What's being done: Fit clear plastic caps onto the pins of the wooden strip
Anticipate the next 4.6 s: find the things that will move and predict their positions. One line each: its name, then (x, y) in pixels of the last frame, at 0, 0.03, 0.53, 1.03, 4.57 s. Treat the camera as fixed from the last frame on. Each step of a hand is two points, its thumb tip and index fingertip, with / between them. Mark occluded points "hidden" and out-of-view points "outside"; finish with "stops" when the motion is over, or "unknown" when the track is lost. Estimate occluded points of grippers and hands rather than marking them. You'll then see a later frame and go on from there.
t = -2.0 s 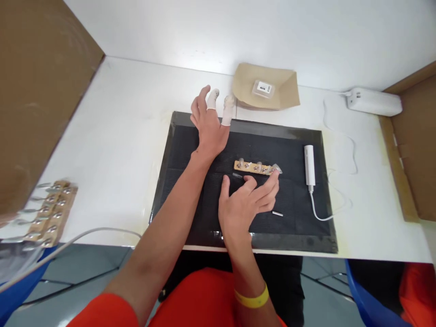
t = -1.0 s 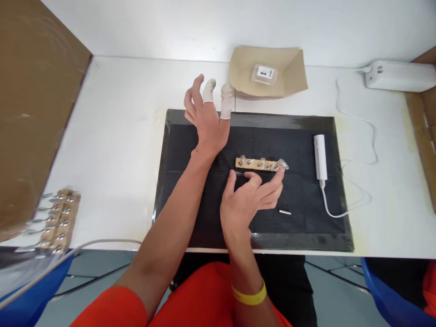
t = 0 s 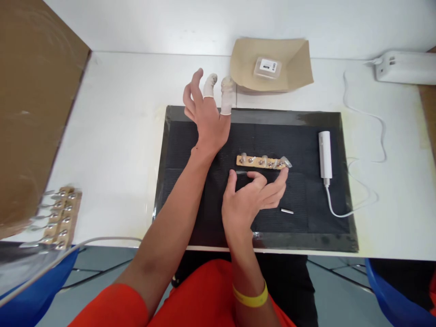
clear plastic cap: (241, 173) (241, 173) (241, 172) (238, 179) (251, 155)
left hand: (226, 82)/(222, 75) (226, 82)/(223, 75) (225, 81)/(224, 78) (225, 82)/(224, 78) (211, 84)/(210, 73)
right hand: (235, 169)/(245, 174) (236, 169)/(245, 175) (236, 168)/(246, 172) (231, 176)/(245, 179) (249, 147)/(249, 150)

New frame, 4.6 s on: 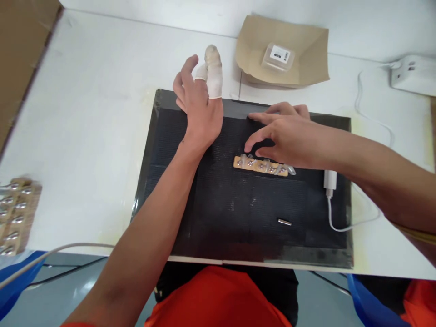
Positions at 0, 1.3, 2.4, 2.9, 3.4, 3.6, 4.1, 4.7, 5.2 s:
clear plastic cap: (251, 156) (250, 156) (278, 130) (294, 166) (294, 166) (294, 166) (296, 167) (292, 171) (256, 163)
left hand: (212, 67)/(212, 54) (215, 54)/(214, 58) (216, 56)/(213, 58) (219, 48)/(217, 59) unknown
right hand: (249, 148)/(248, 150) (254, 148)/(231, 134) (280, 124)/(267, 129) (318, 166)/(306, 170) (306, 168)/(287, 161) (302, 167)/(284, 160) (302, 169)/(288, 163) (290, 177)/(296, 165) (252, 163)/(260, 161)

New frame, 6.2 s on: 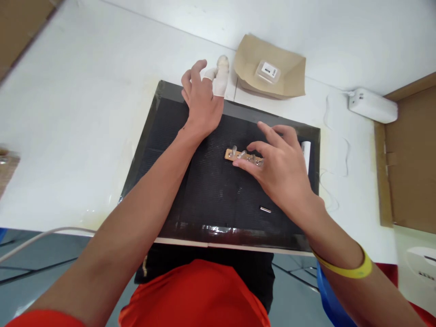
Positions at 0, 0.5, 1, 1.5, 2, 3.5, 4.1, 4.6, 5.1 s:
clear plastic cap: (242, 155) (242, 154) (242, 154) (242, 153) (241, 153) (237, 167) stops
left hand: (213, 79)/(218, 78) (220, 72)/(222, 75) (218, 69)/(220, 74) (219, 68)/(221, 71) (218, 69)/(220, 71) (222, 65)/(221, 73) (223, 67)/(222, 74) (221, 65)/(219, 72) (223, 65)/(215, 66)
right hand: (237, 160)/(246, 151) (238, 157)/(245, 152) (238, 159)/(245, 151) (240, 158)/(246, 152) (239, 157)/(242, 147) (242, 153)/(241, 154) (245, 155)/(243, 149) (240, 174)/(245, 178) (236, 169)/(244, 171)

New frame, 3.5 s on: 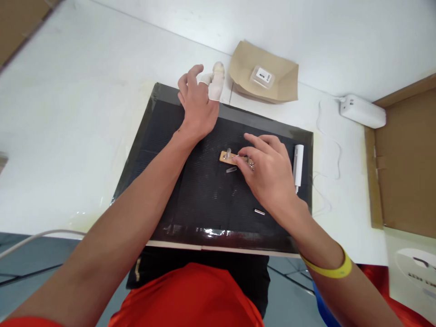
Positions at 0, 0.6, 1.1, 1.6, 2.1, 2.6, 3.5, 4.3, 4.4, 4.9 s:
clear plastic cap: (232, 170) (232, 170) (232, 170) (232, 170) (231, 171) (251, 180) (269, 301) (238, 158) (238, 157) (235, 156)
left hand: (217, 70)/(217, 77) (218, 72)/(217, 78) (216, 69)/(215, 77) (218, 70)/(211, 70) (218, 70)/(217, 80) (215, 52)/(231, 53) (265, 310)/outside (236, 160)/(238, 158) (236, 158)/(237, 158) (232, 156)/(235, 154)
right hand: (237, 156)/(236, 156) (239, 158)/(238, 152) (234, 177)/(239, 181) (231, 172)/(238, 174) (232, 174)/(234, 174) (251, 183)/(250, 183) (266, 321)/(262, 304) (266, 216)/(273, 207) stops

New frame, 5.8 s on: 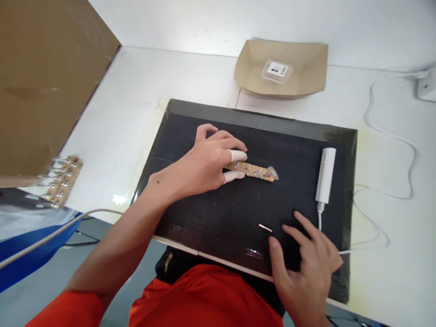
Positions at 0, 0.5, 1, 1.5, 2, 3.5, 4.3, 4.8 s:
right hand: (273, 235)/(282, 228) (273, 236)/(283, 228) (273, 236)/(282, 229) (274, 234)/(282, 228) (274, 234)/(283, 228) (274, 234)/(280, 229) (275, 235)/(280, 230) (280, 240)/(285, 236)

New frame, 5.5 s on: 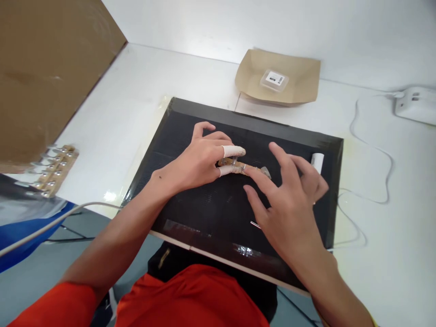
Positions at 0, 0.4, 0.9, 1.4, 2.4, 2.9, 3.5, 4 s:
clear plastic cap: (238, 163) (234, 162) (234, 170) (234, 179) stops
left hand: (236, 163)/(241, 155) (234, 162)/(240, 156) (232, 168)/(236, 159) (217, 176)/(219, 163) (229, 173)/(237, 161) (230, 170)/(234, 161) (230, 169)/(232, 159) (230, 177)/(230, 144)
right hand: (253, 182)/(246, 171) (248, 177)/(234, 161) (246, 175)/(235, 163) (246, 172)/(237, 165) (245, 173)/(235, 166) (246, 174)/(237, 165) (246, 166)/(243, 159) (248, 167)/(250, 149)

